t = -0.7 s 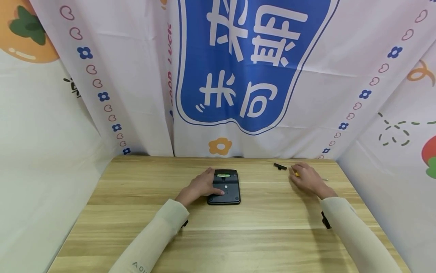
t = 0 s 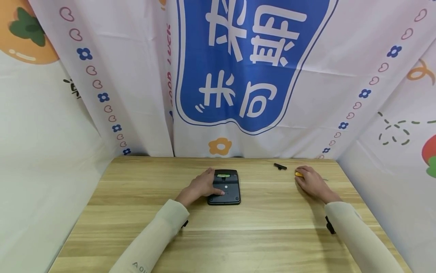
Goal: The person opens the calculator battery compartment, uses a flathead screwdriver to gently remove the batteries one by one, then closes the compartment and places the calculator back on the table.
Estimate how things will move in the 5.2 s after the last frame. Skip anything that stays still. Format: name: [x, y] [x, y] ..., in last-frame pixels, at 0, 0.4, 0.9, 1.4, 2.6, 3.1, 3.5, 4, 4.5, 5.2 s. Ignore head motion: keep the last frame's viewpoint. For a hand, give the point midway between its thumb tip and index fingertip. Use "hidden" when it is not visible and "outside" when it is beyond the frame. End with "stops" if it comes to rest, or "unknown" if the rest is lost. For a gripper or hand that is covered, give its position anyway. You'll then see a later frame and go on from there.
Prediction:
yellow-handled screwdriver: [308, 177] [308, 177] [309, 176] [309, 173] [315, 162] [311, 163] [305, 161] [295, 159] [284, 158] [271, 158]
right hand: [289, 173] [289, 173] [291, 172] [293, 168] [307, 151] [310, 148] [304, 146] [295, 144] [284, 142] [272, 143]

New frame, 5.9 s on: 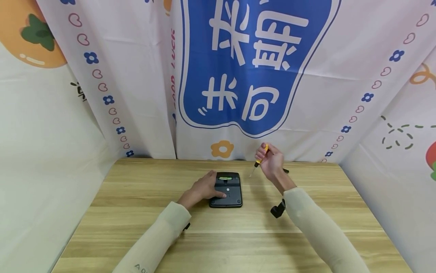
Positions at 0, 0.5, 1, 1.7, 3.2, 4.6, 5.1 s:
yellow-handled screwdriver: [259, 160] [253, 160] [247, 161] [240, 162] [237, 163] [244, 164] [237, 164]
right hand: [261, 145] [255, 146] [248, 148] [241, 150] [235, 152] [246, 153] [235, 154]

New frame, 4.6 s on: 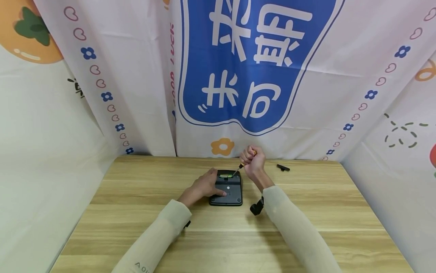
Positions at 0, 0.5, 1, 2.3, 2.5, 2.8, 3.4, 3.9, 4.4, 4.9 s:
yellow-handled screwdriver: [245, 162] [237, 162] [241, 163] [245, 162] [245, 162] [246, 161] [252, 162] [259, 162] [266, 163] [275, 162]
right hand: [246, 151] [236, 152] [241, 152] [246, 151] [246, 151] [247, 151] [256, 152] [263, 153] [270, 154] [280, 153]

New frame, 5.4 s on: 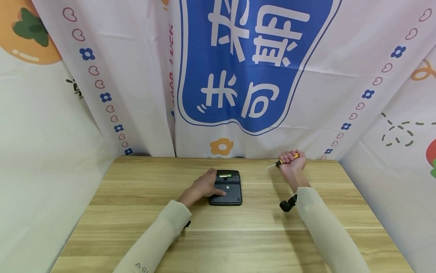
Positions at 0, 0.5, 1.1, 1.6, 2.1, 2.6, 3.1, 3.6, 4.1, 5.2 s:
yellow-handled screwdriver: [284, 161] [295, 161] [308, 163] [318, 163] [323, 160] hidden hidden hidden hidden [311, 175]
right hand: [289, 152] [300, 153] [314, 155] [321, 153] [321, 148] [308, 154] [302, 160] [297, 164] [295, 168] [291, 171]

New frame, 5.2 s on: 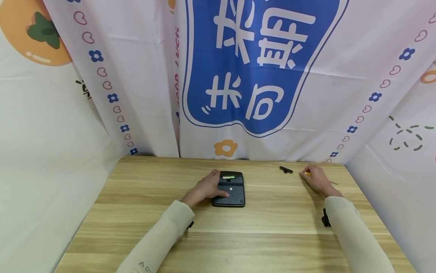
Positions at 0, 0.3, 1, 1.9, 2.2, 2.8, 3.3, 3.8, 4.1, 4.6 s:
right hand: [295, 174] [295, 173] [294, 168] [286, 167] [281, 167] [272, 168] [263, 168] [252, 172] [248, 171] [241, 173]

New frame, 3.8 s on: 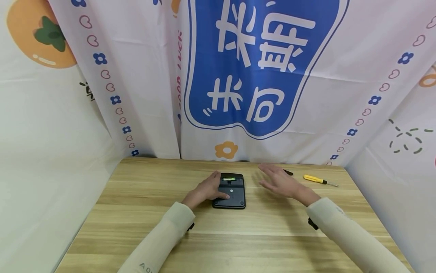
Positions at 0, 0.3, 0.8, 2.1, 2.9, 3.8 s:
right hand: [253, 173] [249, 173] [242, 175] [227, 178] [221, 177] [222, 181]

